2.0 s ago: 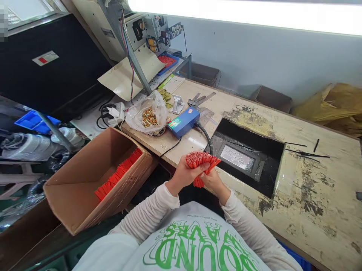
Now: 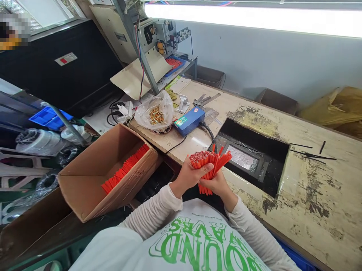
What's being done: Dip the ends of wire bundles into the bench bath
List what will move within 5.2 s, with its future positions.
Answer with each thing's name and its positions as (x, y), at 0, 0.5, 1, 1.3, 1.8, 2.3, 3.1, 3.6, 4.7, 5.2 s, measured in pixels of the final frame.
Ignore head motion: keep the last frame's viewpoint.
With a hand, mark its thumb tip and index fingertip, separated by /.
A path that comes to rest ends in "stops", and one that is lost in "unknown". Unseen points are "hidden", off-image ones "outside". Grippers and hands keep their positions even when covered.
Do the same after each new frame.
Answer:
bundle of red wires: (208, 168) (207, 170) (207, 171) (206, 172) (205, 171) (198, 170) (174, 170) (149, 171) (106, 173) (131, 173)
left hand: (216, 165)/(215, 163) (217, 168)/(213, 165) (218, 168)/(215, 166) (215, 167)/(214, 164) (206, 165)/(213, 156) (202, 163)/(204, 153) (160, 158)/(177, 149) (130, 164)/(149, 153) (62, 218)/(58, 214) (67, 229)/(58, 229)
right hand: (195, 180)/(198, 164) (196, 181)/(199, 167) (196, 182)/(198, 166) (195, 184)/(196, 168) (194, 184)/(197, 173) (188, 182)/(192, 174) (169, 183)/(174, 181) (149, 184)/(154, 178) (102, 180)/(105, 176) (127, 180)/(128, 179)

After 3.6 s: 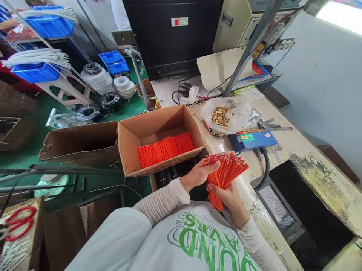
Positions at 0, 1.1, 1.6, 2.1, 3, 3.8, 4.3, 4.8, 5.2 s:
bundle of red wires: (222, 176) (155, 141) (168, 151) hidden hidden hidden hidden hidden hidden
left hand: (222, 163)/(232, 159) (119, 162)/(116, 157) (115, 172)/(109, 167) (110, 194)/(104, 189) (121, 185)/(116, 180) (154, 229)/(143, 220) outside outside outside
right hand: (208, 185)/(212, 180) (150, 145)/(154, 143) (161, 154)/(163, 154) (138, 148)/(139, 146) (159, 161)/(158, 165) (159, 155)/(156, 155) (168, 237)/(166, 225) outside outside

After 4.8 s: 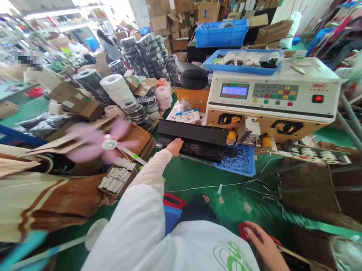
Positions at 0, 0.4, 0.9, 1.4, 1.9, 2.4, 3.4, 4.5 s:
bundle of black wires: (201, 151) (201, 151) (201, 151) (201, 151) (201, 151) (201, 151) (201, 151) (212, 150)
left hand: (178, 153)/(184, 144) (174, 153)/(179, 152) (206, 154)/(209, 149) (217, 159)/(212, 151) (217, 163)/(214, 148) (214, 162)/(214, 149) (215, 161)/(214, 149) (208, 155)/(212, 149)
right hand: (249, 231)/(244, 224) (235, 215)/(233, 211) (237, 197)/(234, 194) (230, 188)/(226, 186) (227, 176)/(224, 175) (227, 152)/(224, 152) (232, 150)/(230, 151) (284, 205)/(283, 207)

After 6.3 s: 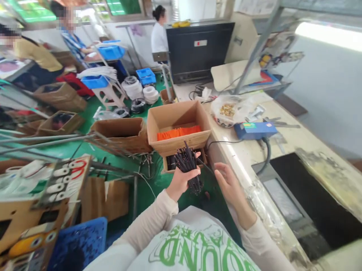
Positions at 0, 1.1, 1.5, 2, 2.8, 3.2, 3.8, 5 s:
bundle of black wires: (188, 167) (245, 152) (261, 162) (259, 160) (249, 154) (251, 155) (248, 155) (257, 154)
single black wire: (206, 166) (293, 179) (281, 175) (287, 175) (294, 206) (293, 206) (298, 203) hidden
left hand: (201, 171)/(199, 154) (258, 158)/(257, 151) (276, 167)/(275, 160) (272, 166)/(271, 158) (259, 160)/(258, 153) (260, 161)/(259, 153) (258, 160)/(257, 153) (270, 156)/(264, 153)
right hand: (215, 171)/(213, 168) (292, 170)/(285, 178) (280, 165)/(272, 171) (290, 177)/(286, 182) (293, 210)/(296, 211) (292, 209)/(294, 211) (296, 205)/(300, 208) (280, 168)/(278, 168)

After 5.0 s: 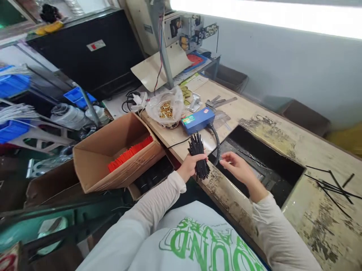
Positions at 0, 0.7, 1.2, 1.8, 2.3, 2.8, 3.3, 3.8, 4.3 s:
bundle of black wires: (199, 157) (190, 148) (191, 149) (187, 152) (191, 166) (192, 169) (186, 148) (192, 144) (192, 147)
left hand: (208, 155)/(206, 150) (198, 148)/(197, 145) (200, 148)/(197, 147) (196, 151)/(193, 147) (197, 164)/(197, 156) (197, 162)/(198, 158) (194, 146)/(191, 144) (197, 146)/(193, 141) (198, 152)/(192, 142)
right hand: (222, 161)/(223, 159) (196, 158)/(200, 151) (192, 163)/(187, 156) (187, 165)/(184, 160) (187, 130)/(183, 132) (179, 145)/(175, 147) (189, 158)/(191, 141) (192, 156)/(190, 142) (192, 156)/(192, 139)

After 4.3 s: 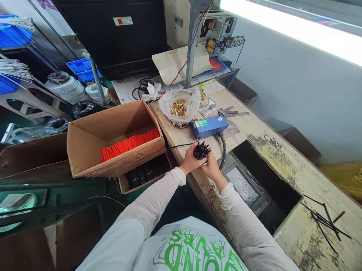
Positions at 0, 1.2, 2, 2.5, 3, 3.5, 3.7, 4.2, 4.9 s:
bundle of black wires: (201, 152) (194, 148) (196, 154) (190, 152) (184, 146) (194, 148) (197, 148) (198, 153) (198, 153)
left hand: (206, 158)/(203, 147) (205, 148)/(199, 146) (205, 157)/(207, 150) (197, 150)/(197, 141) (190, 143)/(187, 136) (203, 151)/(198, 150) (204, 152)/(200, 147) (203, 158)/(201, 146) (206, 159)/(202, 149)
right hand: (198, 161)/(202, 144) (195, 161)/(195, 151) (192, 171)/(192, 168) (196, 165)/(199, 163) (194, 175)/(196, 179) (193, 162)/(197, 146) (195, 161)/(198, 148) (197, 163)/(197, 148) (200, 164)/(209, 140)

